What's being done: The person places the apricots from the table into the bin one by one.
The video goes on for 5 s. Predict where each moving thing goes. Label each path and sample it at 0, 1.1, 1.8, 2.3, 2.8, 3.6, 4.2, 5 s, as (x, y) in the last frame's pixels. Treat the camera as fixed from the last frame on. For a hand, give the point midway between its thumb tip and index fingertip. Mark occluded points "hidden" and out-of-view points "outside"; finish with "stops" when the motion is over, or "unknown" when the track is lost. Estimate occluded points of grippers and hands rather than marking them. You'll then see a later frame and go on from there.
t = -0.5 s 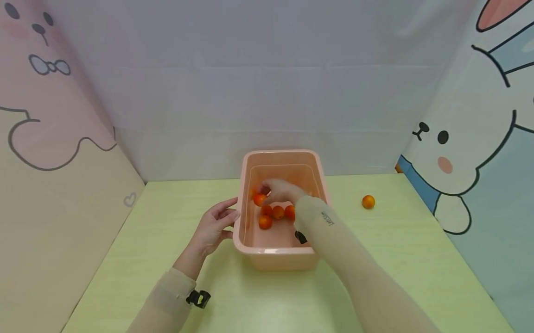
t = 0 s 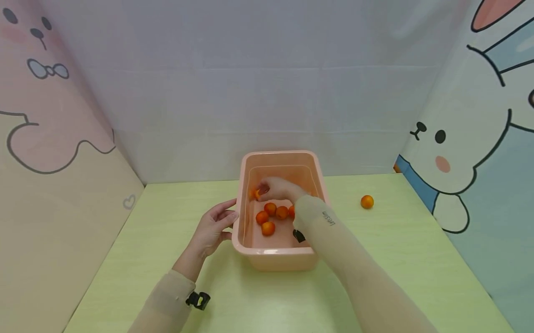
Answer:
orange apricot: (367, 202) (367, 202) (367, 202) (367, 202) (367, 202) (368, 201) (365, 204) (349, 169)
right hand: (256, 195) (291, 151) (336, 171) (361, 180) (368, 189) (366, 199) (363, 202) (348, 166)

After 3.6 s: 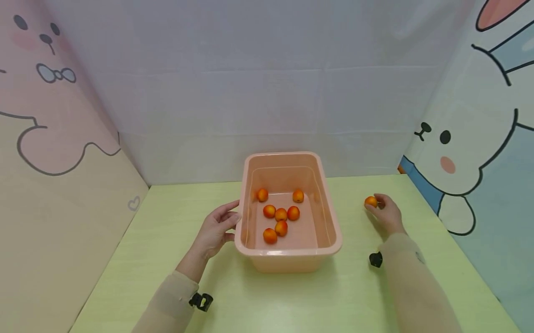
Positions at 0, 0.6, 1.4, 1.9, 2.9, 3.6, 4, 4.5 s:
orange apricot: (371, 203) (368, 205) (352, 170) (318, 141) (268, 170) (261, 202) (260, 206) (263, 221)
right hand: (370, 200) (367, 203) (351, 167) (317, 139) (266, 171) (259, 203) (259, 207) (255, 191)

